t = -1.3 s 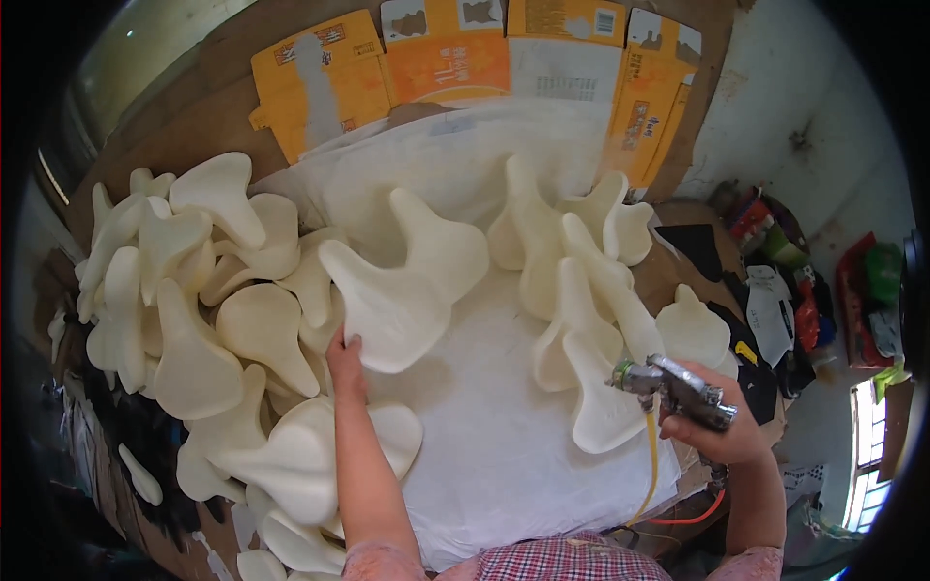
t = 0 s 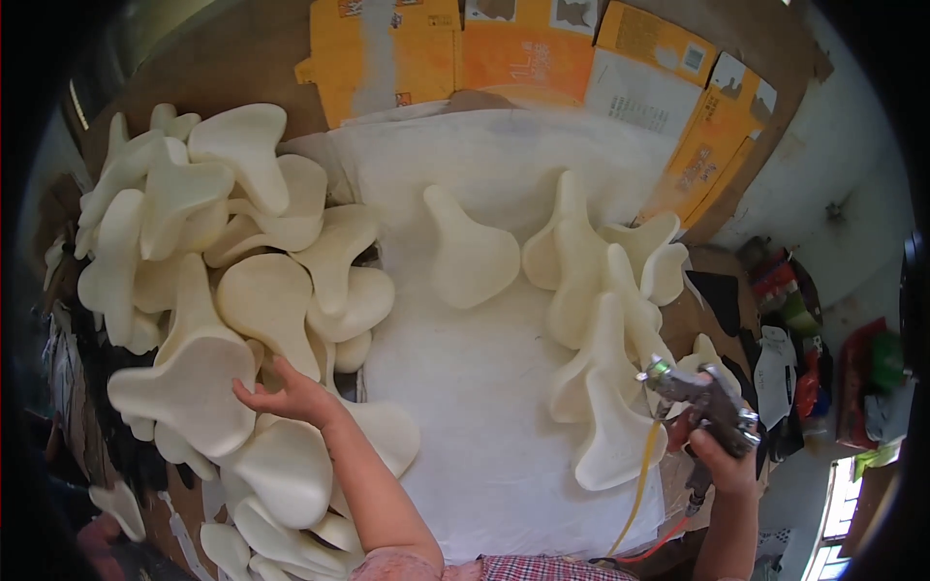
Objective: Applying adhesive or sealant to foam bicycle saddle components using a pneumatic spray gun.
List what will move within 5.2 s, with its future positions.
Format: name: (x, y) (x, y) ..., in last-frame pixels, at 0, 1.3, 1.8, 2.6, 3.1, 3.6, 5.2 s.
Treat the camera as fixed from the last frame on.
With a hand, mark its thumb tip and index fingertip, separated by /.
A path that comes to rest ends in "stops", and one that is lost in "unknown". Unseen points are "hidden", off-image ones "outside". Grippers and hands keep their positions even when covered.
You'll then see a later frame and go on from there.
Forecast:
metal pneumatic spray gun: (708, 405) (658, 515) (682, 559) (802, 538) (769, 546) (767, 580) (735, 451)
cream foam saddle: (472, 257) (509, 354) (96, 390) hidden hidden hidden hidden
cream foam saddle: (634, 308) (634, 308) (634, 308) (630, 343) (489, 372) hidden hidden
cream foam saddle: (596, 356) (596, 356) (596, 356) (596, 356) (596, 356) (596, 356) (396, 361)
left hand: (275, 360)/(240, 378) (525, 378)/(471, 344) (210, 441)/(222, 416) (634, 395)/(630, 346) (477, 443)/(471, 401) (589, 454)/(573, 427) (410, 447)/(389, 424)
right hand: (689, 441)/(693, 383) (642, 539)/(650, 500) outside/(676, 540) (787, 567)/(802, 521) (755, 573)/(764, 538) outside/(771, 562) (736, 476)/(730, 435)

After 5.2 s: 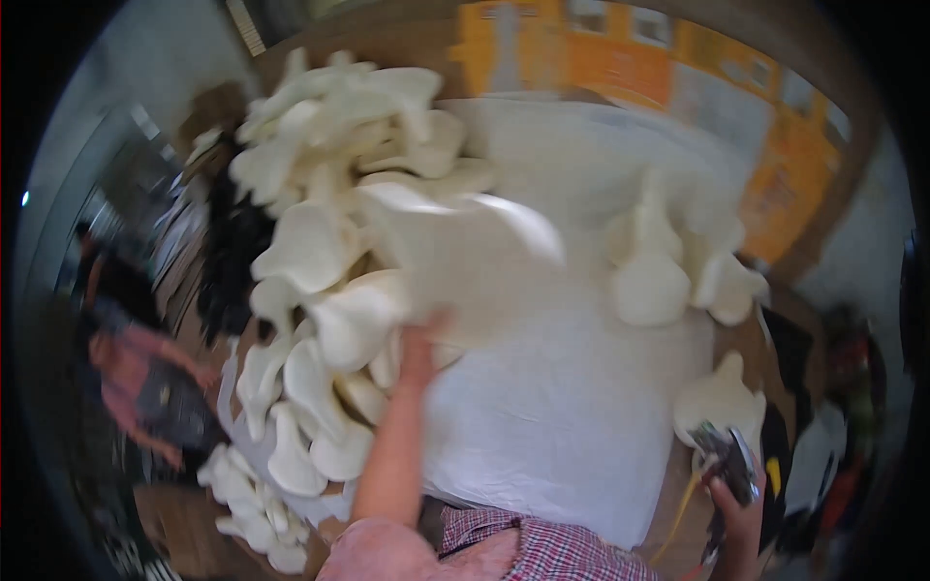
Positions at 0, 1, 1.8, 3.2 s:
metal pneumatic spray gun: (725, 460) (747, 432) (797, 471) (686, 411)
cream foam saddle: (650, 279) (392, 160) hidden hidden
cream foam saddle: (642, 225) (642, 225) (642, 225) (305, 209)
cream foam saddle: (703, 261) (703, 261) (699, 289) (283, 216)
left hand: (450, 334)/(442, 307) (448, 212)/(448, 204) (673, 269)/(676, 253) (299, 251)/(297, 251)
right hand: (715, 486)/(727, 444) (734, 450)/(745, 423) (781, 494)/(800, 455) (679, 427)/(684, 399)

